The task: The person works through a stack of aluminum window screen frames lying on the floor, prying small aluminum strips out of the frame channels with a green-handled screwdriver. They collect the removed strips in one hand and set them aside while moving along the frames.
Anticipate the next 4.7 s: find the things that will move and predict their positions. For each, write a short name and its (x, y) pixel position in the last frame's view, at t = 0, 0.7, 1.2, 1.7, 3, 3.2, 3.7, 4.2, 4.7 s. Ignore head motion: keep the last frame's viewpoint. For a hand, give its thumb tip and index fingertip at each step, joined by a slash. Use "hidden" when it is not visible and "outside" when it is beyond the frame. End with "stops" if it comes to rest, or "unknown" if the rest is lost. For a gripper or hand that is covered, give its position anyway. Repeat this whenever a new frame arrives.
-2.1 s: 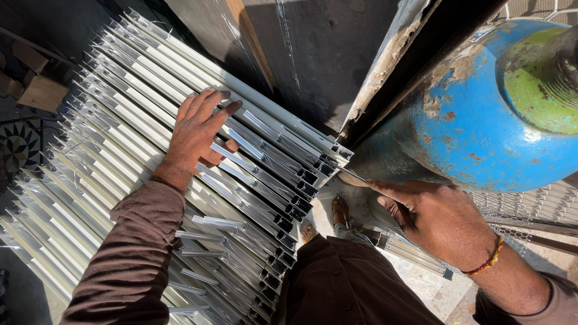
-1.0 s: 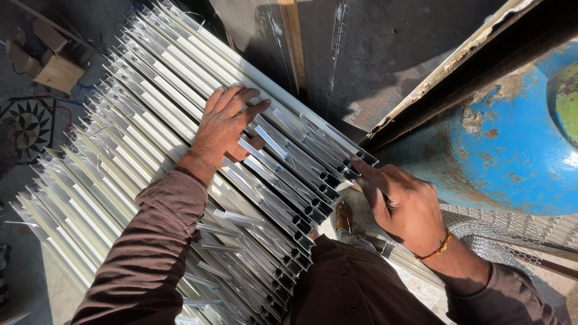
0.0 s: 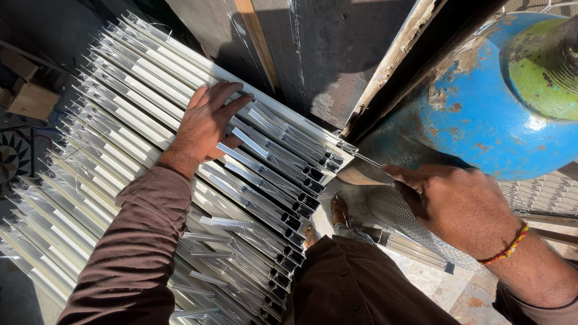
green-handled screwdriver: (376, 164) (376, 163) (376, 164) (376, 164) (390, 180) (390, 182) (357, 153) (377, 161) (309, 241)
left hand: (235, 148)/(251, 99) (233, 147)/(250, 99) (236, 147)/(250, 99) (236, 148)/(250, 100) (236, 145)/(250, 99) (236, 143)/(250, 99) (240, 143)/(251, 96) (203, 129)/(198, 91) outside
right hand: (408, 204)/(384, 165) (405, 197)/(385, 162) (405, 196)/(388, 165) (404, 196)/(388, 166) (393, 200)/(388, 179) (395, 199)/(392, 178) (351, 158)/(346, 138) (392, 187)/(378, 167) (327, 270)/(308, 253)

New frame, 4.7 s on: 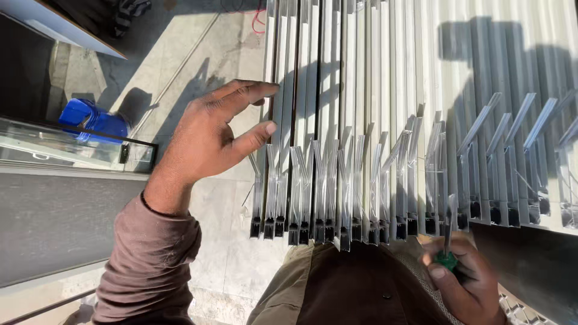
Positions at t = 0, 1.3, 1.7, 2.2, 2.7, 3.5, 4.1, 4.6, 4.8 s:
green-handled screwdriver: (448, 237) (282, 251) (281, 251) (286, 251) (292, 248) stops
bunch of small aluminum strips: hidden (270, 162) (266, 191) (249, 171) (281, 139) (274, 154) (277, 197) (243, 178) (214, 152)
left hand: (271, 129)/(272, 90) (273, 163)/(273, 160) (276, 186)/(274, 179) (248, 176)/(252, 168) (292, 149)/(286, 141) (287, 169)/(286, 159) (281, 203)/(282, 191) (254, 174)/(255, 166) (209, 129)/(217, 132)
right hand: (432, 268)/(434, 242) (288, 262)/(290, 247) (287, 261)/(289, 247) (289, 262)/(292, 248) (291, 261)/(295, 247) stops

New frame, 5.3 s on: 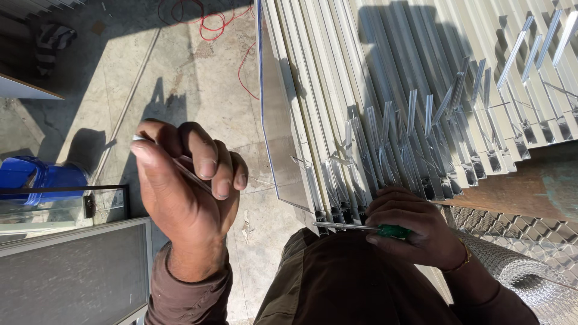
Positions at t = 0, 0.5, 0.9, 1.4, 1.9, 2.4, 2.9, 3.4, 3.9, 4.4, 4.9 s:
bunch of small aluminum strips: (188, 172) (331, 163) (344, 180) (327, 151) (287, 119) (292, 121) (324, 119) (345, 162) (330, 132) (361, 171) (308, 131)
left hand: (153, 153)/(189, 158) (342, 160)/(334, 148) (347, 167)/(340, 155) (341, 152)/(333, 141) (318, 119)/(312, 125) (318, 114)/(313, 117) (349, 131)/(340, 120) (358, 154)/(348, 138) (348, 142)/(338, 131) (355, 180)/(356, 170) (326, 140)/(327, 137)

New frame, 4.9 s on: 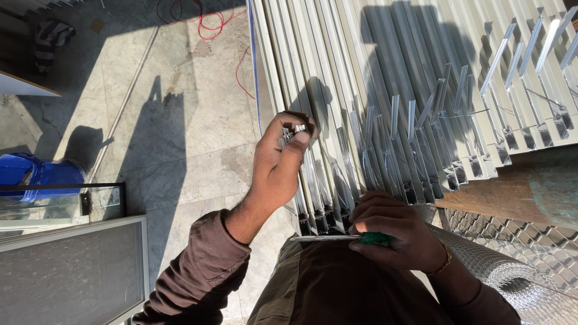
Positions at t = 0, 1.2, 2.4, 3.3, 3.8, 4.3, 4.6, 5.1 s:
green-handled screwdriver: (345, 237) (346, 239) (501, 162) (453, 173) (464, 164) (468, 169) (470, 165) (387, 91)
bunch of small aluminum strips: (292, 135) (359, 181) (285, 131) (361, 148) (357, 137) (346, 133) (337, 117) (352, 113)
left hand: (309, 144)/(311, 141) (362, 166)/(353, 160) (270, 110)/(283, 114) (382, 140)/(367, 122) (368, 138)/(356, 127) (365, 131)/(358, 135) (360, 109)/(353, 111) (375, 119)/(366, 118)
right hand: (352, 248)/(357, 231) (353, 251)/(360, 234) (496, 195)/(476, 188) (454, 207)/(444, 196) (463, 199)/(449, 189) (466, 201)/(452, 191) (466, 196)/(454, 187) (377, 133)/(380, 110)

